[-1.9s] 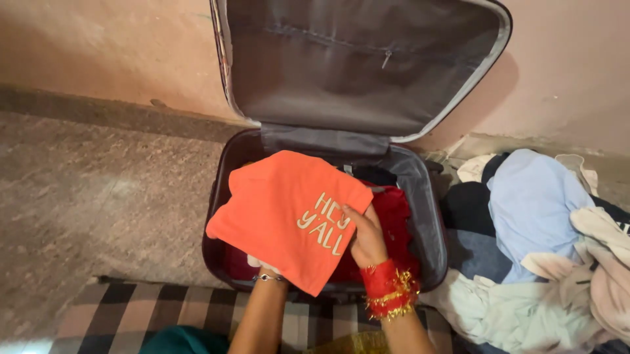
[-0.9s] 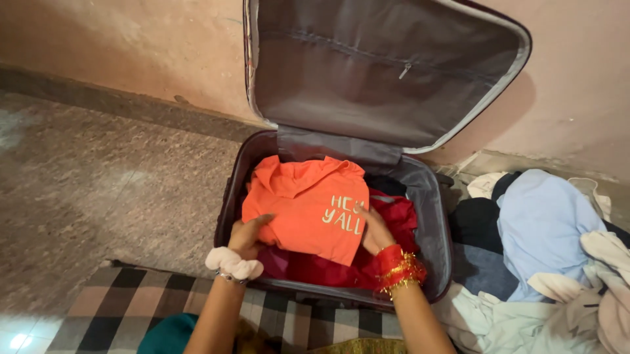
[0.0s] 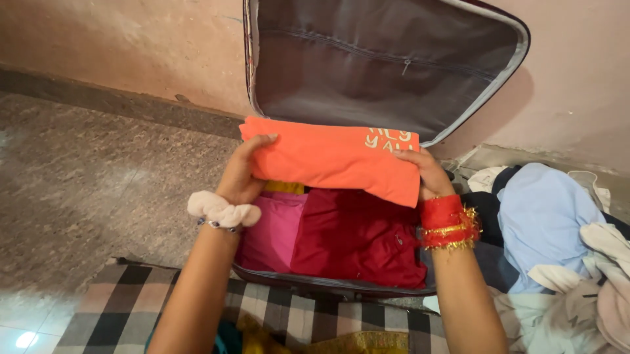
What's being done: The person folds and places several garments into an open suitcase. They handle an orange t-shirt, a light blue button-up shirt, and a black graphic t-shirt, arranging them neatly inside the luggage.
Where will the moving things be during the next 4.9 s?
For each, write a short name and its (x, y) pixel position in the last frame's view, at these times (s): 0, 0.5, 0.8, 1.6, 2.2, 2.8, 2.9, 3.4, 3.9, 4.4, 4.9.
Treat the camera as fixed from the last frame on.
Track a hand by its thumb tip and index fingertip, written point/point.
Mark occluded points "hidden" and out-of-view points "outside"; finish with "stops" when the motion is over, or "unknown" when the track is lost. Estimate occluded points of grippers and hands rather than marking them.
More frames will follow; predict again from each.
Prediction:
orange HEY Y'ALL t-shirt: (333, 159) (309, 215) (311, 212) (306, 215) (306, 221) (305, 219) (305, 219) (305, 219) (300, 220) (298, 220) (295, 218)
red shirt with grey trim: (356, 239) (356, 239) (356, 239) (356, 239) (356, 239) (356, 239) (356, 239) (376, 221) (386, 218) (379, 220) (372, 216)
left hand: (268, 139)/(277, 135) (270, 233)/(269, 230) (268, 231)/(267, 222) (270, 196)/(271, 186) (272, 182)/(263, 165) (288, 186)/(280, 171) (286, 187)/(279, 171) (286, 186)/(280, 172) (368, 222)/(346, 214) (342, 202)/(338, 203) (330, 199)/(334, 204)
right hand: (400, 156)/(393, 143) (355, 240)/(354, 231) (355, 236)/(350, 221) (357, 200)/(361, 192) (351, 195)/(355, 181) (327, 204)/(336, 183) (335, 198)/(344, 183) (396, 193)/(396, 192) (366, 217)/(367, 209) (373, 187)/(373, 183) (357, 172)/(353, 164)

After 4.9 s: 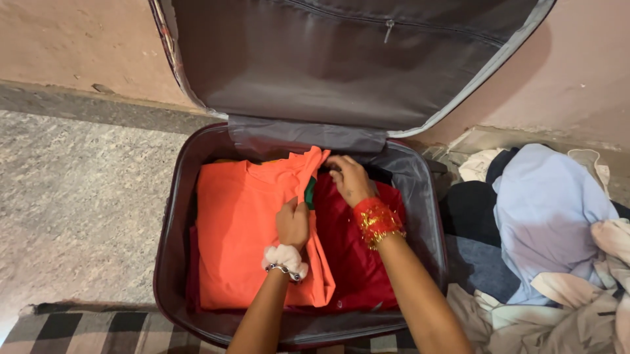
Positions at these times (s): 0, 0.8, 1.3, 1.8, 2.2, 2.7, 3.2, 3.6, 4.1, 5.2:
orange HEY Y'ALL t-shirt: (261, 231) (271, 230) (277, 230) stops
light blue button-up shirt: (549, 214) (549, 214) (549, 214) (549, 214) (549, 214) (551, 190) (442, 155) (275, 254) (210, 213) (199, 221)
red shirt with grey trim: (354, 241) (383, 239) stops
left hand: (302, 205)/(308, 210) (336, 216)/(332, 214) (336, 228)/(336, 216) (343, 234)/(356, 228) (328, 245)/(344, 239) (336, 248)/(346, 243) (355, 245)/(354, 220) (206, 226)/(201, 208) (219, 258)/(213, 231) (245, 253)/(244, 230)
right hand: (333, 170)/(328, 160) (358, 223)/(356, 199) (355, 286)/(349, 262) (365, 285)/(360, 268) (423, 263)/(423, 255) (543, 202)/(553, 200) (453, 173)/(462, 157) (246, 308)/(246, 253) (247, 200)/(232, 176) (274, 245)/(279, 218)

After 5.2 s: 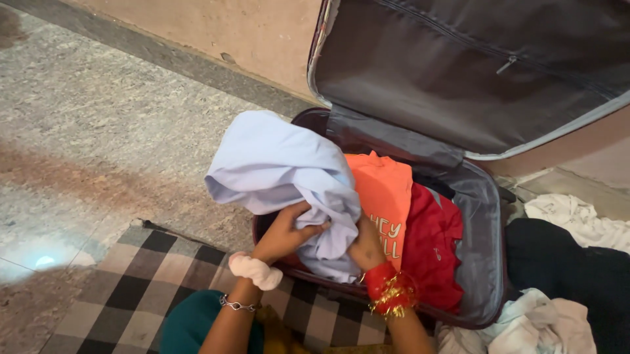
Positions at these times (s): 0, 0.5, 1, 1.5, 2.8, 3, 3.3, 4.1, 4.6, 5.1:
light blue button-up shirt: (290, 187) (316, 188) (369, 187) (379, 215) (472, 299) (435, 292) (477, 317) outside outside outside
left hand: (322, 224)/(324, 206) (257, 184)/(261, 166) (296, 204)/(297, 188) (321, 254)/(327, 243) (360, 271)/(360, 257) (355, 261)/(366, 242) (387, 261)/(375, 217) (457, 321)/(480, 304) (462, 343)/(499, 318) (473, 211)/(471, 188)
right hand: (340, 227)/(349, 206) (385, 209)/(418, 191) (472, 225)/(504, 211) (477, 302)/(495, 284) (528, 324)/(571, 293) (451, 319)/(461, 282) (529, 300)/(515, 279) outside/(456, 295) (626, 329)/(625, 294) outside

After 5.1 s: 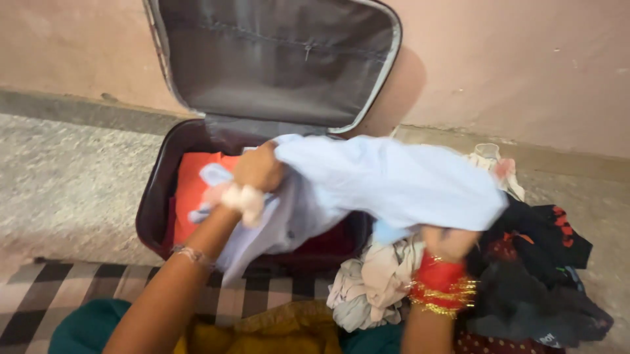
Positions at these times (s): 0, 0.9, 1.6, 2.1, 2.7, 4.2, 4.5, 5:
light blue button-up shirt: (349, 192) (292, 210) (282, 240) (314, 110) (318, 235) (324, 211) (321, 215) (317, 218)
left hand: (283, 157)/(283, 144) (204, 238)/(208, 243) (224, 274)/(238, 264) (145, 111)/(163, 105) (151, 309)/(162, 297) (187, 222)/(189, 224) (187, 233)/(176, 242) (191, 239)/(177, 236)
right hand: (487, 194)/(507, 163) (327, 287)/(332, 276) (388, 276)/(392, 256) (536, 121)/(508, 93) (498, 335)/(491, 326) (475, 267)/(477, 267) (463, 277)/(466, 268) (435, 243)/(444, 222)

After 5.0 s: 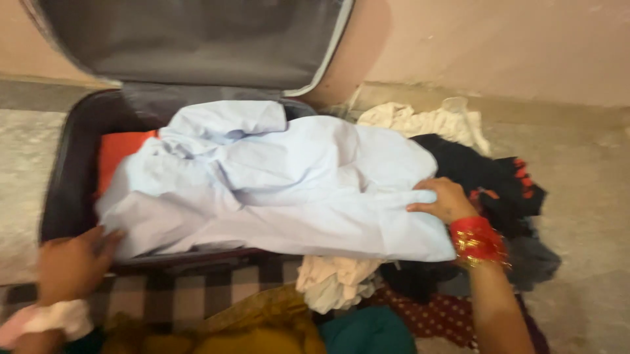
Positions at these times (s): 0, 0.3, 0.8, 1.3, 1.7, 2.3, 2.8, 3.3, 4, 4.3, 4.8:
light blue button-up shirt: (281, 189) (281, 183) (289, 178) (312, 96) (324, 190) (315, 205) (308, 208) (309, 204) (298, 198) (305, 207) (308, 216)
left hand: (124, 232)/(105, 229) (124, 234)/(104, 230) (113, 191)/(110, 203) outside (117, 202)/(116, 213) (132, 285)/(125, 277) (194, 190)/(205, 172) (214, 175)/(226, 161) (190, 150)/(221, 154) (204, 154)/(220, 161) (214, 165)/(222, 165)
right hand: (412, 205)/(420, 181) (423, 211)/(426, 203) (449, 208)/(437, 209) (570, 96)/(554, 96) (541, 234)/(531, 238) (485, 268)/(480, 270) (335, 163)/(335, 156) (272, 122)/(278, 122) (256, 139)/(255, 116) (281, 157)/(276, 139) (410, 158)/(399, 142)

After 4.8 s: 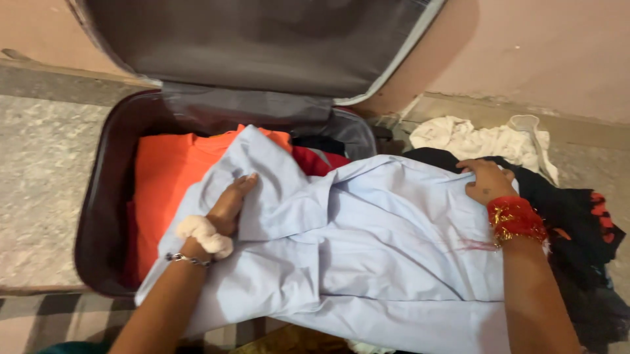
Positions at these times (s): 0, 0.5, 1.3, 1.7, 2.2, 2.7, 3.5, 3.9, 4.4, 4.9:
light blue button-up shirt: (349, 241) (356, 242) (363, 260) (362, 257) (376, 260) (372, 264) (353, 248) (358, 249) stops
left hand: (257, 182)/(262, 181) (226, 153)/(237, 149) (226, 259)/(225, 245) (216, 180)/(209, 197) (222, 177)/(233, 186) (207, 191)/(210, 170) (194, 163)/(191, 149) (194, 166)/(175, 137) (209, 164)/(196, 140) (219, 162)/(205, 140)
right hand: (470, 187)/(458, 167) (479, 178)/(479, 159) (564, 227)/(566, 224) (328, 260)/(335, 239) (268, 307)/(264, 292) outside/(230, 349) (488, 250)/(501, 233) (478, 255)/(499, 238) (510, 259)/(520, 251) (536, 247)/(534, 241)

